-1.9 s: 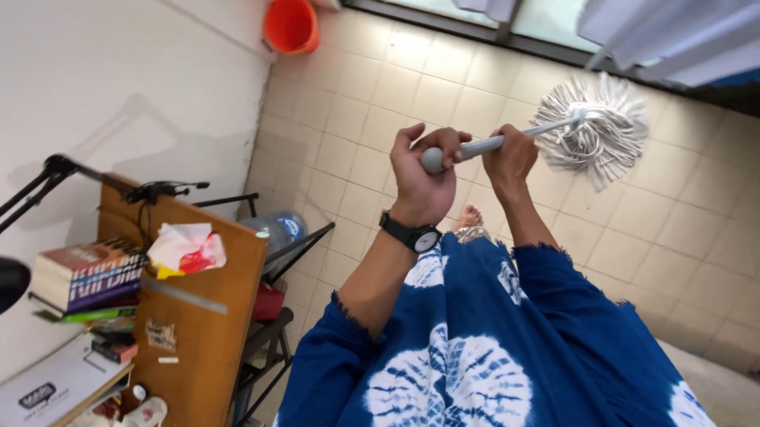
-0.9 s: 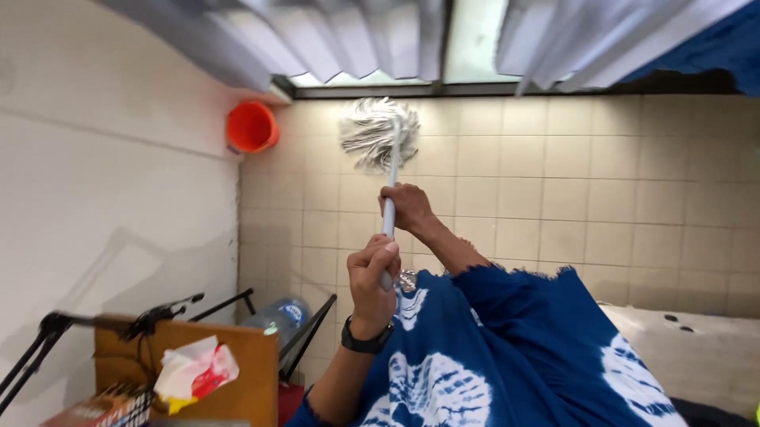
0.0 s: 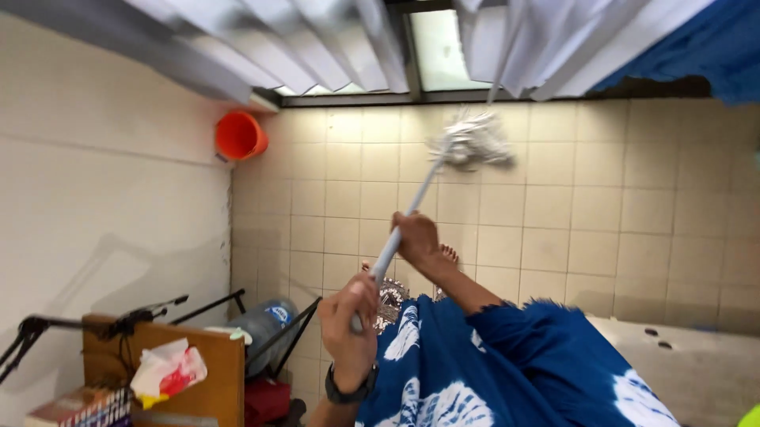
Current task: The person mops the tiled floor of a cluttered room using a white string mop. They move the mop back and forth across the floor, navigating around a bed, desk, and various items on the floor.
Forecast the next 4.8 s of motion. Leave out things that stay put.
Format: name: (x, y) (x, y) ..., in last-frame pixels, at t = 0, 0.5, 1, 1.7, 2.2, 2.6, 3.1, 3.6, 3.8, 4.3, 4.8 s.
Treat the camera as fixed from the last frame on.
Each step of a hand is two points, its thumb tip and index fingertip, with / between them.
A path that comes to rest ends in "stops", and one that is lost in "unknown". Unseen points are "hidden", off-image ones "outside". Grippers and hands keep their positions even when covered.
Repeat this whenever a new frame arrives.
white string mop with gray handle: (451, 147) (379, 185) (476, 263) (299, 290) (398, 341) (608, 406) (467, 394) (281, 411) (293, 426) outside outside
left hand: (354, 290)/(367, 327) (386, 370)/(380, 379) (376, 379)/(362, 403) outside outside outside outside outside outside outside outside
right hand: (396, 231)/(394, 232) (378, 256)/(377, 253) (414, 299)/(428, 285) (311, 327)/(314, 325) (411, 367)/(409, 365) (510, 378)/(512, 382) (403, 394)/(407, 383) (308, 420)/(310, 421) (326, 424)/outside (471, 419)/(474, 425) outside

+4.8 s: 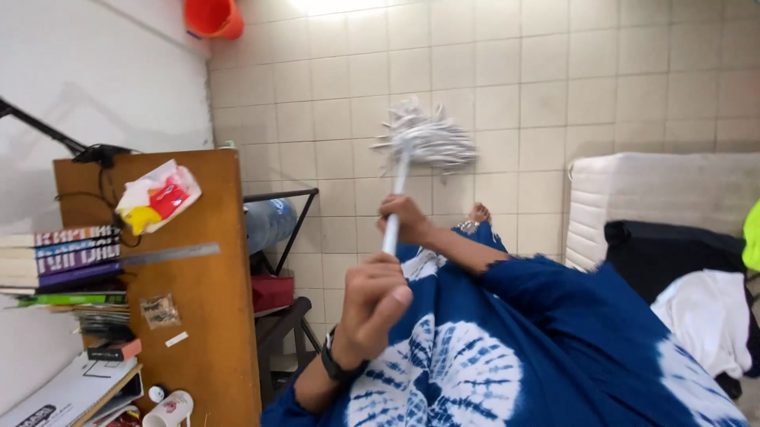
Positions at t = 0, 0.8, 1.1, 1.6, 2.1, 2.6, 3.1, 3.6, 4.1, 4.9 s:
white string mop with gray handle: (407, 147) (481, 73) (380, 16) outside outside outside outside outside outside outside
left hand: (406, 290)/(394, 319) (414, 202)/(378, 228) (453, 98)/(423, 142) outside/(434, 47) outside outside outside outside/(457, 22) (480, 37)/(454, 62) (373, 103)/(363, 144)
right hand: (380, 221)/(393, 224) (427, 155)/(438, 169) (372, 134)/(387, 136) (431, 51)/(441, 55) (361, 9)/(373, 13) outside outside (386, 31)/(392, 40) (409, 55)/(414, 58) (385, 108)/(393, 115)

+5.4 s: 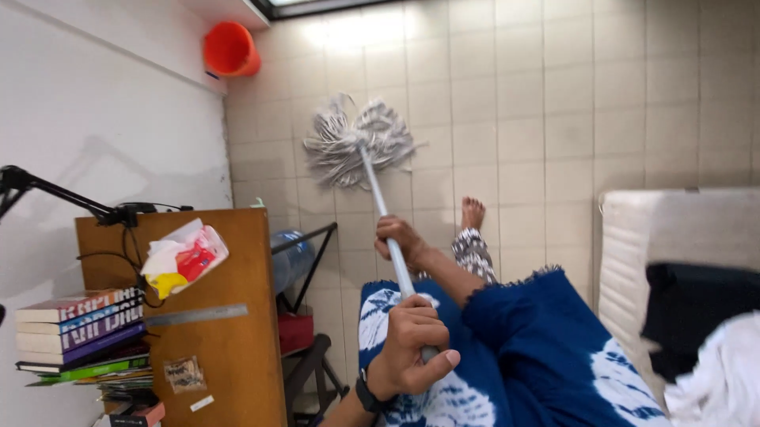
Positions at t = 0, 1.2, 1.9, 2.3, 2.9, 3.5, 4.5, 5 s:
white string mop with gray handle: (362, 147) (358, 273) (632, 304) (654, 323) (402, 386) (497, 378) outside outside
left hand: (459, 349)/(435, 357) outside outside outside outside outside outside outside
right hand: (380, 238)/(390, 244) (379, 316)/(387, 322) (539, 325)/(547, 329) (564, 327)/(569, 329) (396, 388)/(402, 391) (471, 383)/(475, 383) outside outside

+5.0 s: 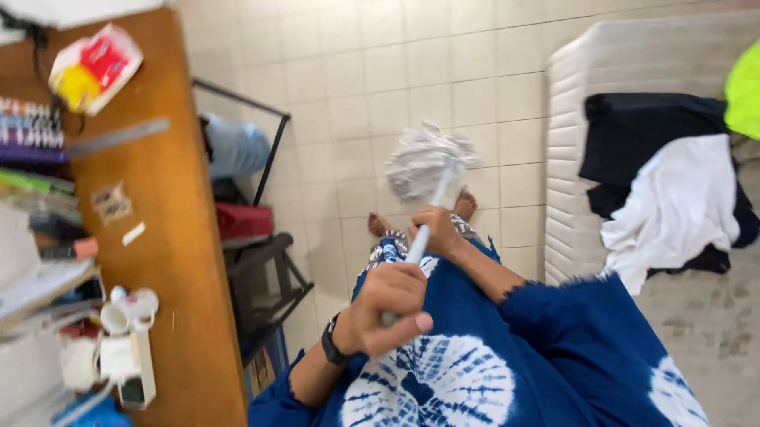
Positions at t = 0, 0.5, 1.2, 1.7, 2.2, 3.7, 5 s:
white string mop with gray handle: (448, 172) (495, 124) (471, 105) (494, 56) (236, 94) (282, 188) (430, 205)
left hand: (432, 318)/(400, 326) (518, 281)/(480, 297) (548, 270)/(529, 285) (450, 210)/(441, 240) (332, 228)/(338, 248) (350, 321)/(337, 343) (566, 409)/(540, 393)
right hand: (412, 227)/(427, 232) (437, 194)/(447, 199) (448, 174)/(456, 178) (449, 144)/(454, 150) (302, 179)/(312, 180) (333, 236)/(344, 237) (436, 239)/(451, 244)

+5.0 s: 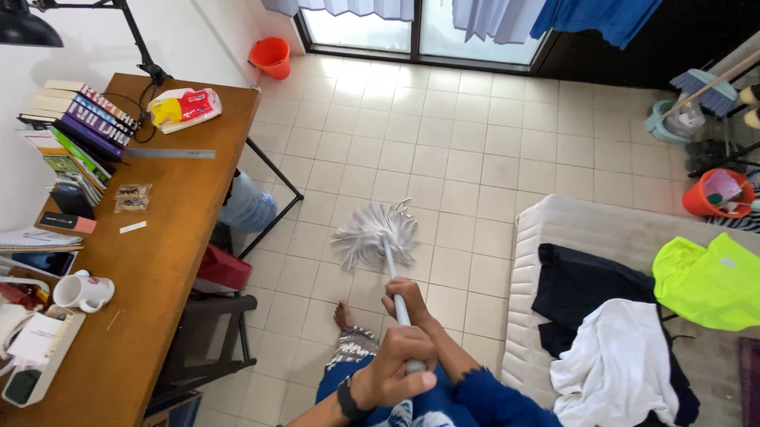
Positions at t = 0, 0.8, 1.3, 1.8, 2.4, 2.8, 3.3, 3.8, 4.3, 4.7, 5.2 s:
white string mop with gray handle: (385, 238) (315, 244) (278, 252) (406, 213) (399, 267) (475, 227) (503, 286) (472, 268) (497, 249) (551, 218) (522, 254)
left hand: (438, 372)/(425, 377) (259, 332)/(254, 354) (311, 394)/(298, 397) (418, 347)/(396, 354) outside/(418, 424) (475, 382)/(445, 378) (467, 393)/(431, 390) (421, 375)/(390, 372) (502, 397)/(459, 396) (518, 349)/(500, 359) (495, 358)/(467, 371)
right hand: (387, 296)/(398, 302) (309, 292)/(318, 298) (301, 321)/(313, 329) (395, 275)/(399, 282) (381, 319)/(390, 328) (429, 287)/(434, 295) (438, 311)/(440, 326) (420, 296)/(423, 304) (442, 297)/(446, 306) (476, 276)/(484, 286) (448, 298)/(461, 307)

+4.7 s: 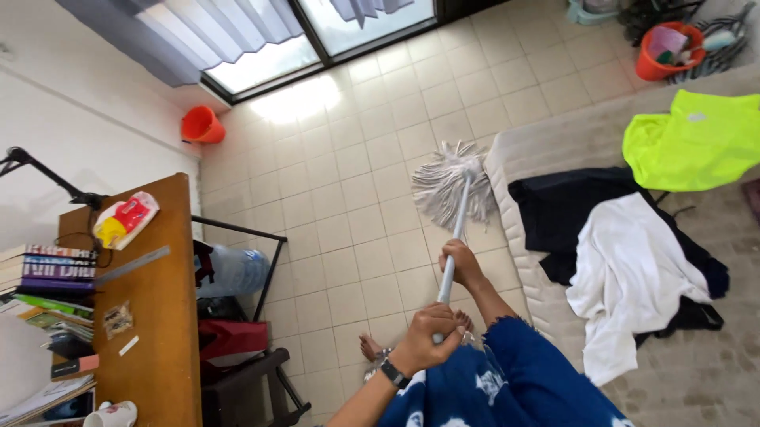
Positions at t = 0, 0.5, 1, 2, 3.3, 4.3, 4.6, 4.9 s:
white string mop with gray handle: (468, 178) (446, 229) (279, 336) (268, 374) (415, 355) (474, 320) (422, 298) (326, 331)
left hand: (464, 326)/(453, 342) (419, 357)/(404, 377) outside outside outside outside outside outside
right hand: (441, 255)/(450, 262) (418, 290)/(431, 295) (313, 376)/(323, 379) (300, 407)/(309, 413) (414, 380)/(432, 392) (454, 369)/(476, 390) (428, 339)/(437, 352) (355, 374)/(362, 384)

